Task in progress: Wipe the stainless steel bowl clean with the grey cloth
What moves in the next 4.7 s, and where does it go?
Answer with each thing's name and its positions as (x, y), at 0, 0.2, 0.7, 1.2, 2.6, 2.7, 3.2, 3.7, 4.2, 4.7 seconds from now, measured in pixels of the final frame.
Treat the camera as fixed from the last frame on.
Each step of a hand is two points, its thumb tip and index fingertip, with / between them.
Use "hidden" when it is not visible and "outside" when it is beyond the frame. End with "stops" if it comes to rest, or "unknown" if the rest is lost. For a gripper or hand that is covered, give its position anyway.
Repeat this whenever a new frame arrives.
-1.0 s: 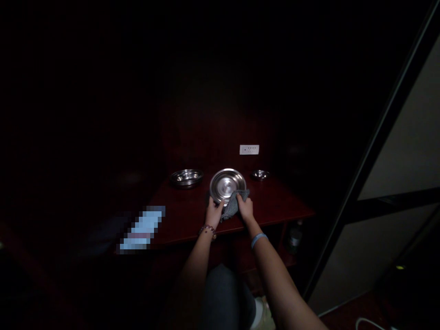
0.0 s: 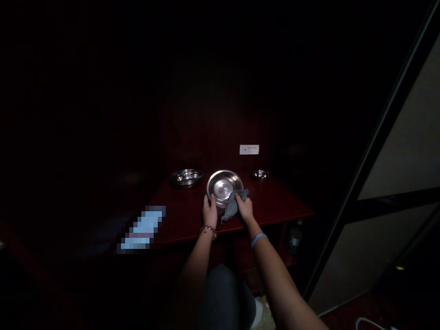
left hand: (214, 195)/(213, 192) (219, 197)/(214, 192) (220, 199)/(213, 192) (215, 197)/(213, 194) (228, 200)/(215, 192) (227, 200)/(217, 192) (215, 196)/(215, 194) (226, 201)/(215, 192) (214, 196)/(209, 192) (224, 202)/(215, 193)

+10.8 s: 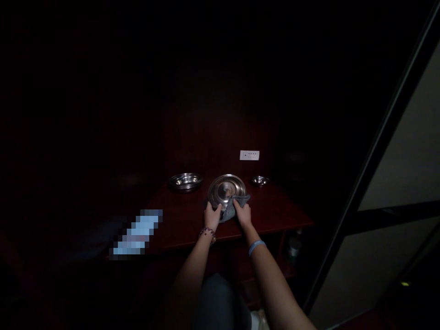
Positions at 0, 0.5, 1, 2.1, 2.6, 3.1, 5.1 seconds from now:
stainless steel bowl: (227, 192) (228, 190) (229, 191) (225, 192) (225, 194) (225, 196) (220, 198)
left hand: (221, 205)/(218, 199) (225, 204)/(219, 196) (222, 203)/(213, 194) (222, 204)/(216, 198) (216, 204)/(216, 199) (215, 200)/(216, 198) (207, 199)/(209, 197)

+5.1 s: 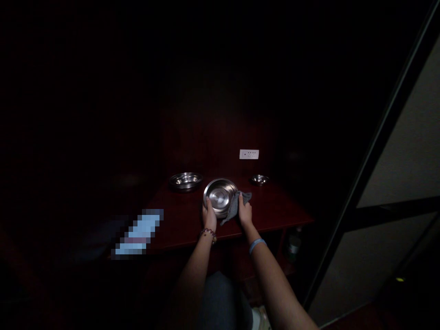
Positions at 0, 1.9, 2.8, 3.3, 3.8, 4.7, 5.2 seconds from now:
stainless steel bowl: (221, 197) (230, 194) stops
left hand: (208, 198)/(210, 196) (218, 201)/(214, 195) unknown

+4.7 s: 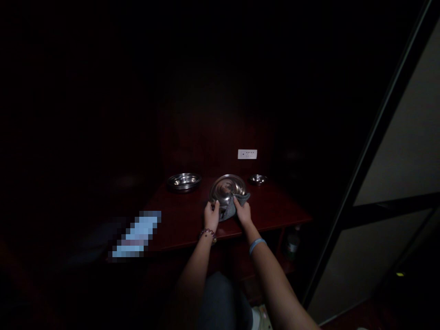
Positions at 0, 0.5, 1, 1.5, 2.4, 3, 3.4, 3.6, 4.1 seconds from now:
left hand: (219, 201)/(219, 202) (220, 201)/(218, 198) (224, 205)/(222, 205) (218, 201)/(217, 200) (222, 205)/(218, 202) (215, 201)/(212, 197) stops

